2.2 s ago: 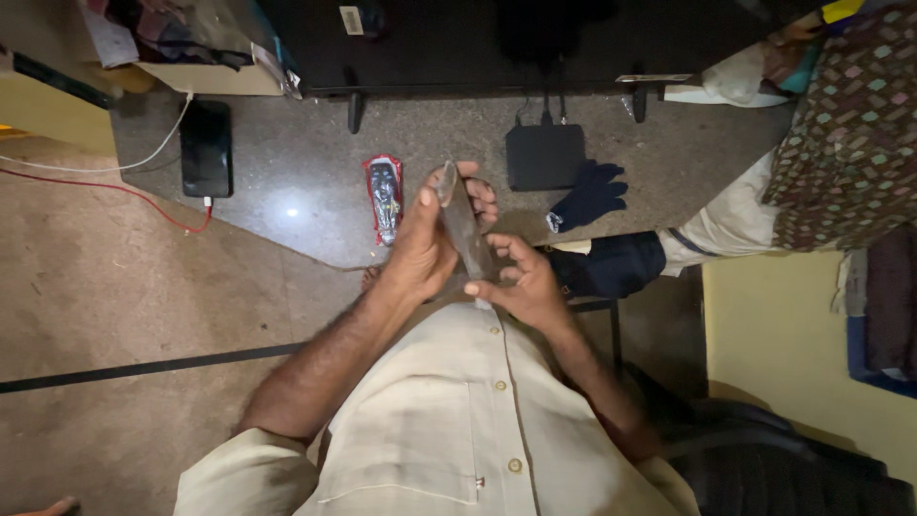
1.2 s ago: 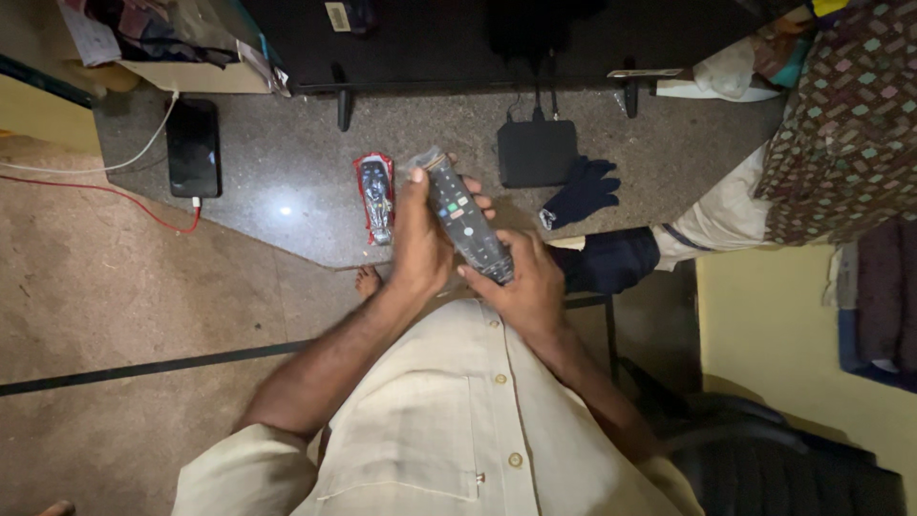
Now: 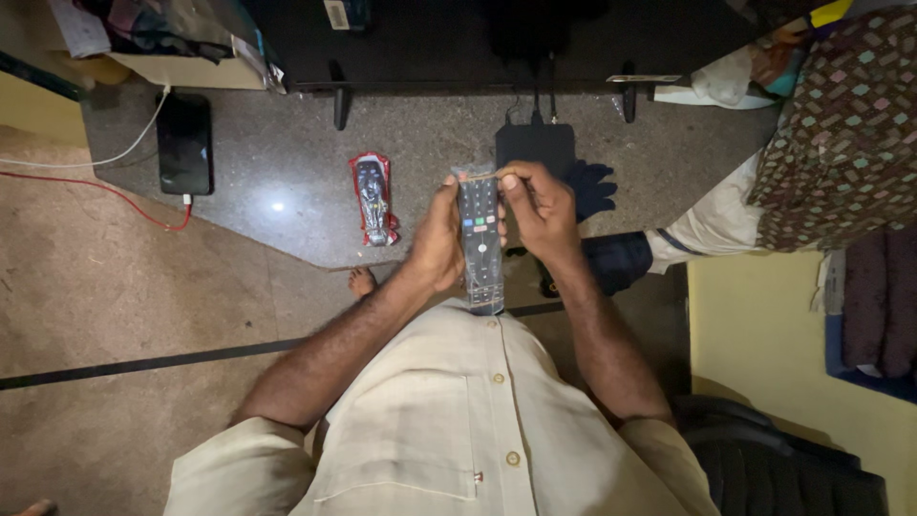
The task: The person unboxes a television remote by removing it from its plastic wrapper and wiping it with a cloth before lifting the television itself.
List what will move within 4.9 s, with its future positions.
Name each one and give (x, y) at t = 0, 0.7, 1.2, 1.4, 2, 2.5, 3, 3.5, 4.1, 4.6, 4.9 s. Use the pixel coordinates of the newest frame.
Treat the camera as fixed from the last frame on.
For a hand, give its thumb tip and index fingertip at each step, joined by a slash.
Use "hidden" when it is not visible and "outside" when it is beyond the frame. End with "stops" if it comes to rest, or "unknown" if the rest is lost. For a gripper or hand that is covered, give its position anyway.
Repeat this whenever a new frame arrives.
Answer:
black remote in clear plastic wrap: (481, 239) (472, 202) (481, 180) (476, 186) (458, 183) (458, 183) (458, 183) (458, 183) (458, 183) (486, 198) (514, 203)
remote in red-edged wrapper: (372, 199) (372, 199) (392, 186) (419, 187) (449, 178) (411, 171) (411, 171) (411, 171) (411, 171) (455, 184) (479, 200)
navy blue glove: (589, 189) (589, 189) (589, 189) (589, 189) (589, 189) (598, 175) (488, 204) (406, 216) (567, 247) (606, 201) (630, 225)
black set-top box: (536, 152) (536, 152) (536, 152) (536, 152) (536, 152) (536, 152) (536, 152) (536, 152) (536, 152) (536, 152) (563, 181)
left hand: (451, 178)/(498, 191) (435, 155)/(471, 166) (410, 231)/(397, 199) (417, 226)/(418, 192) (442, 228)/(446, 181) (379, 153)/(348, 115) (380, 158)/(365, 130) (406, 192)/(407, 193) (350, 147)/(332, 128) (472, 228)/(432, 177) (508, 242)/(461, 197)
right hand: (508, 182)/(502, 175) (460, 251)/(481, 214) (471, 224)/(495, 204) (468, 220)/(492, 203) (505, 215)/(535, 189) (568, 191)/(592, 178) (527, 212)/(521, 205) (440, 230)/(441, 211) (580, 254)/(584, 244) (592, 219)/(627, 191) (530, 207)/(586, 157)

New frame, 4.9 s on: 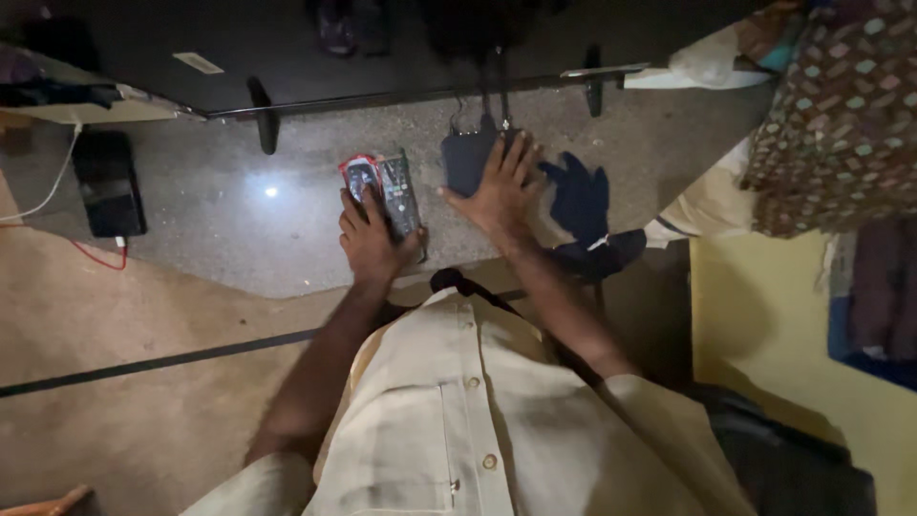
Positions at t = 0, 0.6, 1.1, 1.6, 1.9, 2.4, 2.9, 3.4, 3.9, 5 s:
black remote in clear plastic wrap: (401, 201) (430, 204) (429, 216) (416, 218) (402, 218) (355, 226) stops
remote in red-edged wrapper: (367, 195) (402, 211) (412, 217) (417, 217) stops
navy blue glove: (579, 199) (579, 199) (579, 199) (579, 199) (579, 199) (571, 194) (569, 181) (462, 157) (471, 160) (592, 192)
black set-top box: (484, 163) (504, 175) (513, 165) stops
left hand: (422, 233)/(361, 187) (447, 242)/(398, 203) (435, 248)/(406, 209) (424, 257)/(403, 214) (428, 261)/(405, 214) (435, 249)/(416, 206) (454, 235)/(457, 192) (449, 228)/(453, 201) (448, 221)/(450, 198) (350, 230)/(302, 198)
right hand: (442, 196)/(505, 136) (471, 217)/(515, 146) (469, 257)/(489, 214) (447, 261)/(469, 231) (445, 258)/(472, 231) (535, 223)/(564, 199) (550, 207)/(561, 184) (470, 167)/(458, 144) (485, 171)/(476, 146) (575, 220)/(602, 193)

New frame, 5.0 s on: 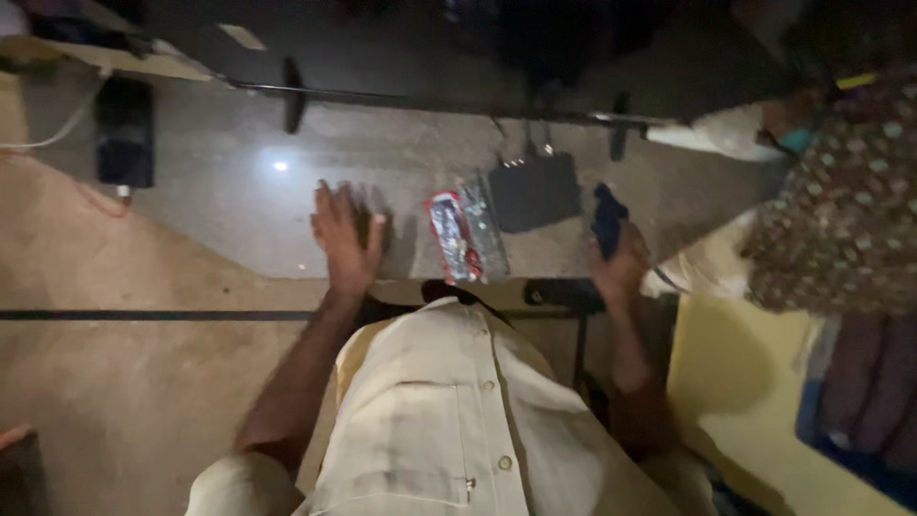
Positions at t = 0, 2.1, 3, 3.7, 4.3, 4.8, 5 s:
navy blue glove: (608, 221) (604, 203) stops
black set-top box: (534, 192) (534, 192) (534, 192) (534, 192) (527, 160) (538, 154) (538, 155)
black flat-screen television: (473, 54) (486, 0) (457, 54) (474, 85) (476, 43) (472, 43) (466, 41)
left hand: (390, 222)/(350, 184) outside (82, 89)/(90, 38) (113, 131)/(132, 98) (117, 128)/(130, 91) (130, 137)/(136, 114) (116, 143)/(126, 109)
right hand: (596, 242)/(625, 220) (596, 102)/(609, 99) (600, 92)/(608, 78) (603, 104)/(602, 96) (495, 175)/(558, 113) (507, 180)/(561, 118) (523, 179)/(575, 128)

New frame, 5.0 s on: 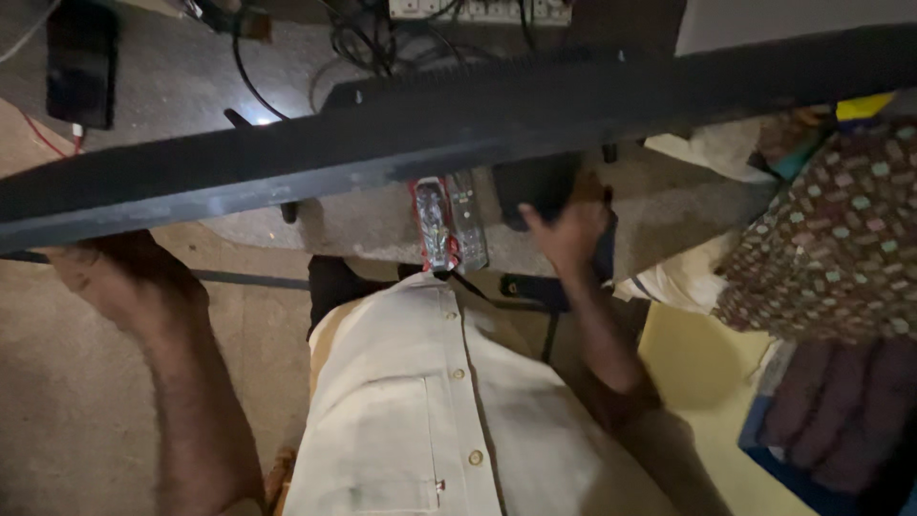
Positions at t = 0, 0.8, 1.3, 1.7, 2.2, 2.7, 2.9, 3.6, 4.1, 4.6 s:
navy blue glove: (605, 239) (618, 262) (377, 277) (150, 277) (56, 125) (143, 129) (43, 125) outside outside outside
black set-top box: (539, 189) (508, 169) stops
black flat-screen television: (473, 126) (429, 127) (414, 102) (414, 102) (399, 128) (322, 132) (294, 138) (355, 116) (298, 82) (298, 73)
left hand: (74, 245)/(87, 194) outside/(5, 172) (106, 282)/(107, 252) (114, 272)/(147, 265) (59, 218)/(29, 138) (115, 218)/(105, 147) (29, 241)/(32, 155) outside outside outside
right hand: (521, 217)/(580, 173) (624, 256)/(629, 234) (385, 292)/(386, 278) (189, 290)/(195, 257) (14, 197)/(52, 125) outside outside outside outside outside

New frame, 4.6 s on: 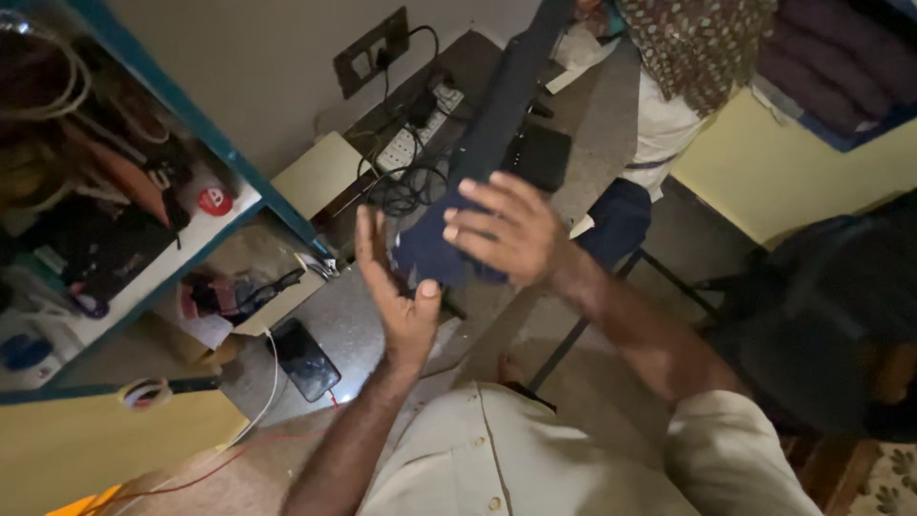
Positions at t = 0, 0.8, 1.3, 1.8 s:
navy blue glove: (441, 241) (500, 99) outside hidden
black flat-screen television: (490, 136) (483, 132) (479, 104) hidden
left hand: (433, 282)/(363, 218) (426, 263)/(380, 216) (430, 299)/(413, 274) unknown
right hand: (469, 246)/(457, 229) (506, 131)/(493, 102) outside outside

